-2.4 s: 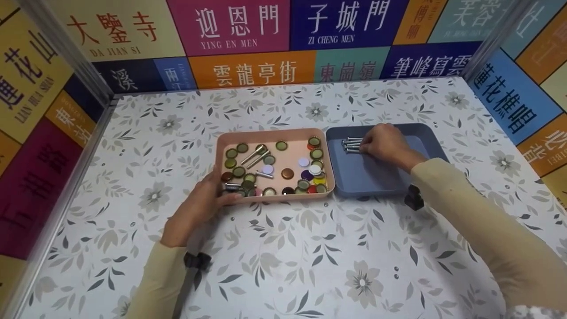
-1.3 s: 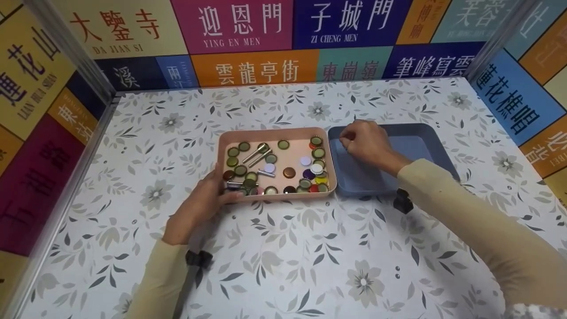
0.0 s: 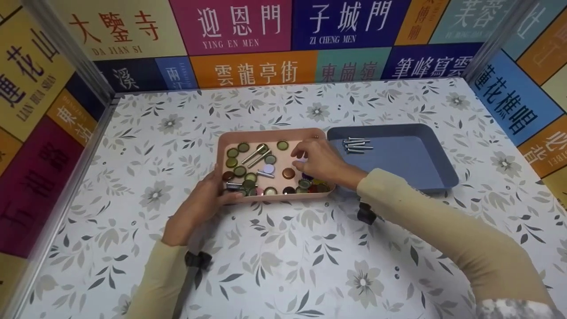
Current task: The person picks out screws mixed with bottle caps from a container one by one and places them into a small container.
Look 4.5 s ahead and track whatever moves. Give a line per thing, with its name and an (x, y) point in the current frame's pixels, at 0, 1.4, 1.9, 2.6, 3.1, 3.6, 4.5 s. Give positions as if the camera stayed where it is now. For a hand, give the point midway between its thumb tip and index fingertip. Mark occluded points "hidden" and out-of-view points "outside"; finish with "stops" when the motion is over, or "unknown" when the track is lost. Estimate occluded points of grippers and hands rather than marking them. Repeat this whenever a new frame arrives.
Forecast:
short silver screw: (265, 175) (265, 175) (265, 174) (264, 173) (265, 173) (274, 164) (297, 147)
right hand: (298, 155) (275, 171) (274, 173) (273, 172) (284, 172) (284, 161) (307, 143)

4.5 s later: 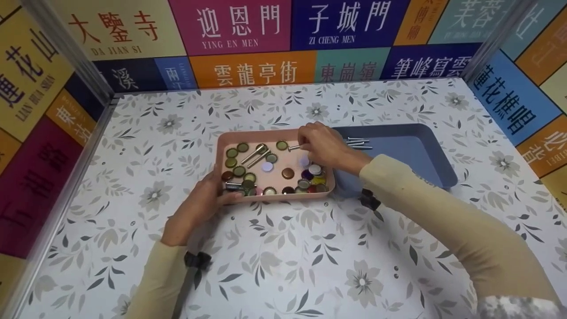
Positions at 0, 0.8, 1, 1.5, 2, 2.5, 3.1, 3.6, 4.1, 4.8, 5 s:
short silver screw: (296, 147) (316, 144) (324, 143) (336, 144) (352, 147) (356, 153) (355, 154) hidden hidden hidden hidden
right hand: (307, 143) (328, 139) (335, 138) (347, 140) (361, 145) (370, 150) (366, 149) (356, 143) (337, 136) (306, 145) (296, 150)

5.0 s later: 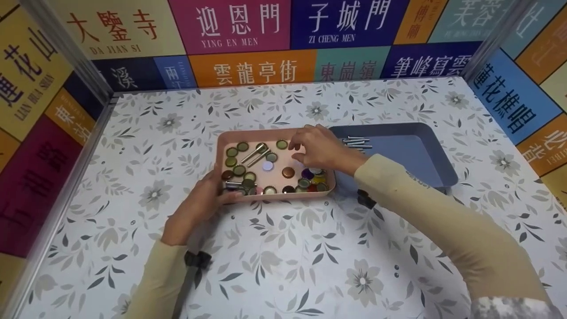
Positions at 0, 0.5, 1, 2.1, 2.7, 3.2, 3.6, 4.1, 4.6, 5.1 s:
long silver screw: (237, 185) (237, 185) (237, 185) (237, 185) (236, 184) (246, 179) (263, 168) (284, 160) (307, 152) (329, 146)
right hand: (296, 149) (282, 158) (271, 166) (259, 179) (261, 179) (270, 174) (282, 162) (302, 153) (324, 146) (344, 141)

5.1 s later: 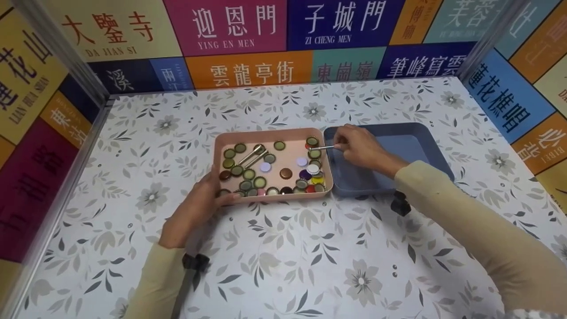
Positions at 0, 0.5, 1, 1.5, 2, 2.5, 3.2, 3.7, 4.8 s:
long silver screw: (326, 147) (341, 148) (353, 151) (360, 154) stops
right hand: (341, 142) (360, 144) (371, 146) (377, 149) (377, 152) (377, 152) (369, 141) (348, 137) (305, 141)

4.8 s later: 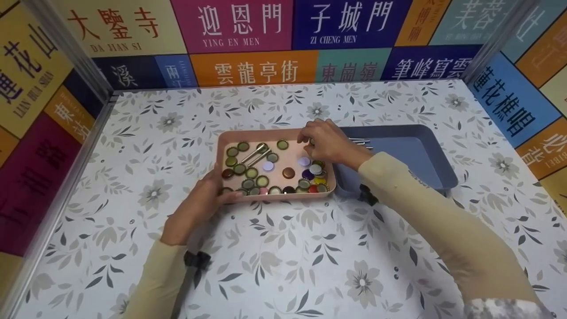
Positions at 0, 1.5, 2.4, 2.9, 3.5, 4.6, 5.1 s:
right hand: (309, 141) (273, 147) stops

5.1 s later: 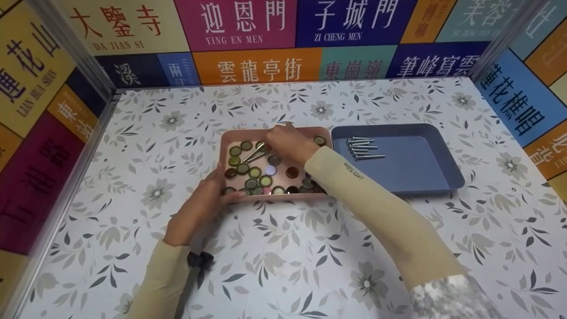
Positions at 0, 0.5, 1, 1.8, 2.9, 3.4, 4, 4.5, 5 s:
long silver screw: (259, 155) (261, 156) (278, 148) (305, 137) (343, 144) (354, 149) (369, 157) stops
right hand: (277, 146) (278, 153) (293, 142) (323, 132) (362, 141) (372, 145) (387, 154) stops

